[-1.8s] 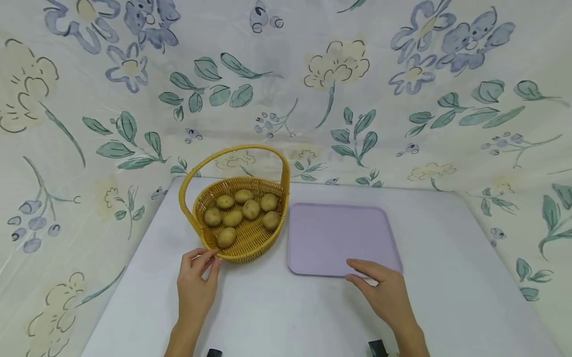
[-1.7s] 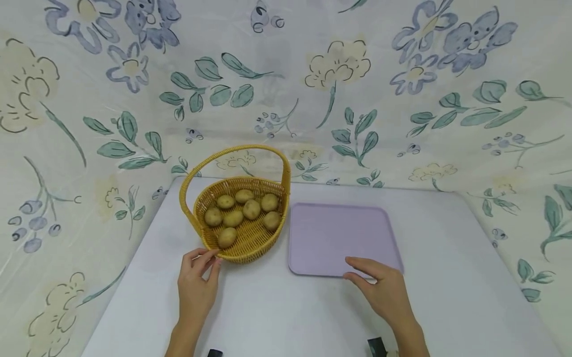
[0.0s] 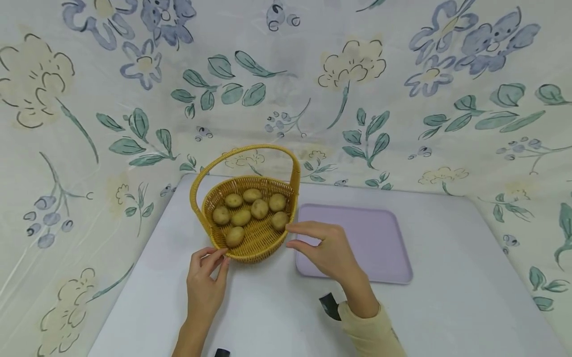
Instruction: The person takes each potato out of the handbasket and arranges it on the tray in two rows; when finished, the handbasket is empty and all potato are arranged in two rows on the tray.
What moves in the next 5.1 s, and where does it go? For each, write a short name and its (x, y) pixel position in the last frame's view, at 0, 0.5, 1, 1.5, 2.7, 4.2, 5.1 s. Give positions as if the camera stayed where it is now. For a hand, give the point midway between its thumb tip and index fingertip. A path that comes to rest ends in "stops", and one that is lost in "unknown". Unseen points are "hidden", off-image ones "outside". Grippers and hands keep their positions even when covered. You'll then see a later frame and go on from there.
right hand: (281, 239) (266, 231) (252, 225) (241, 221) (225, 217) (222, 230) (226, 236)

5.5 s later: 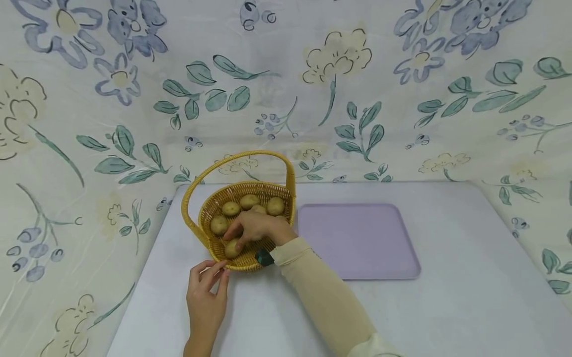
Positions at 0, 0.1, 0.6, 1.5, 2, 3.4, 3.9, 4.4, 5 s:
small yellow-brown potato: (233, 249) (233, 249) (234, 249) (233, 249) (228, 243) (264, 212) (290, 207) (308, 212) (314, 209)
right hand: (224, 246) (224, 246) (224, 248) (223, 251) (219, 244) (258, 212) (283, 208) (301, 213) (308, 210)

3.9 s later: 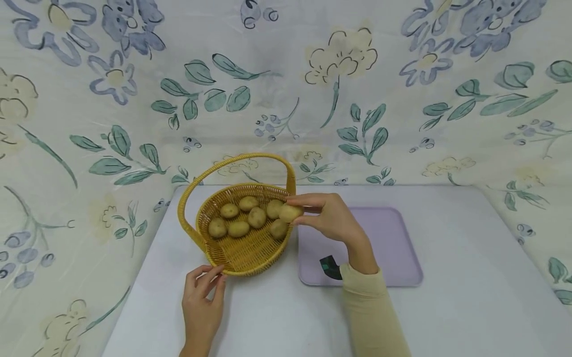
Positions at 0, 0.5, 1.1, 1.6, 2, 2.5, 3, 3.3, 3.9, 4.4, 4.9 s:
small yellow-brown potato: (290, 212) (309, 217) (315, 213) (316, 210) (315, 210) (314, 211) (312, 213) (312, 213) (311, 215) stops
right hand: (283, 212) (302, 217) (308, 214) (309, 210) (309, 210) (308, 211) (305, 212) (305, 212) (303, 214) (303, 215) (305, 210)

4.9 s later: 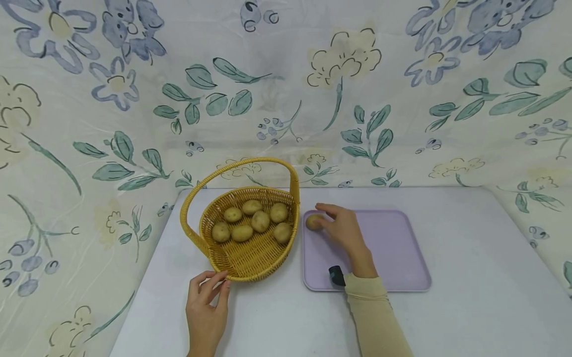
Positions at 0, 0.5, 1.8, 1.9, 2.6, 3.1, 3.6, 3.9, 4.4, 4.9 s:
right hand: (309, 213) (309, 212) (265, 206) (259, 205) (238, 204) (229, 205) (226, 212) (226, 219) (228, 226) (229, 237)

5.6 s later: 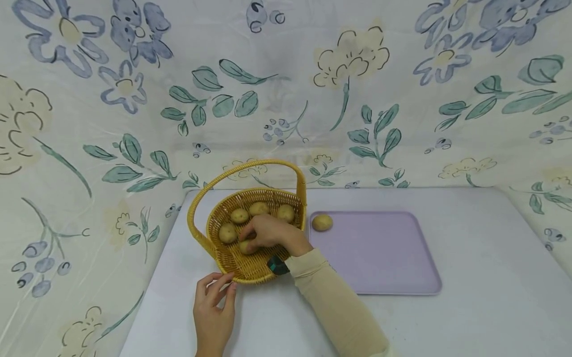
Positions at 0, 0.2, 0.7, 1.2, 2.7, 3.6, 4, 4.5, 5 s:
small yellow-brown potato: (248, 247) (247, 249) (246, 251) (246, 250) (240, 237) (264, 238) (270, 236) (291, 233) (319, 222)
right hand: (237, 247) (235, 250) (233, 251) (233, 252) (231, 235) (256, 237) (263, 234) (285, 228) (311, 220)

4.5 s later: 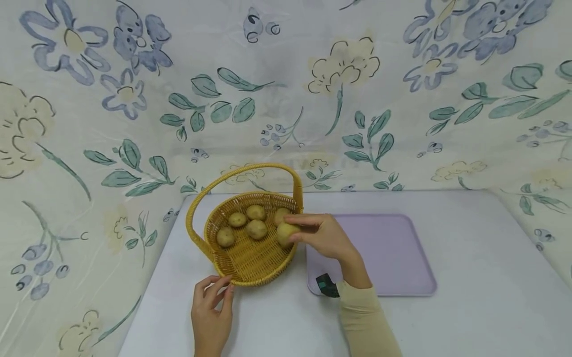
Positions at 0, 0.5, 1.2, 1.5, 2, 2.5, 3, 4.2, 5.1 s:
small yellow-brown potato: (288, 234) (314, 224) (337, 217) (340, 216) (340, 215) (341, 218) (341, 221) stops
right hand: (282, 230) (308, 222) (330, 215) (333, 213) (334, 213) (333, 215) (331, 218) stops

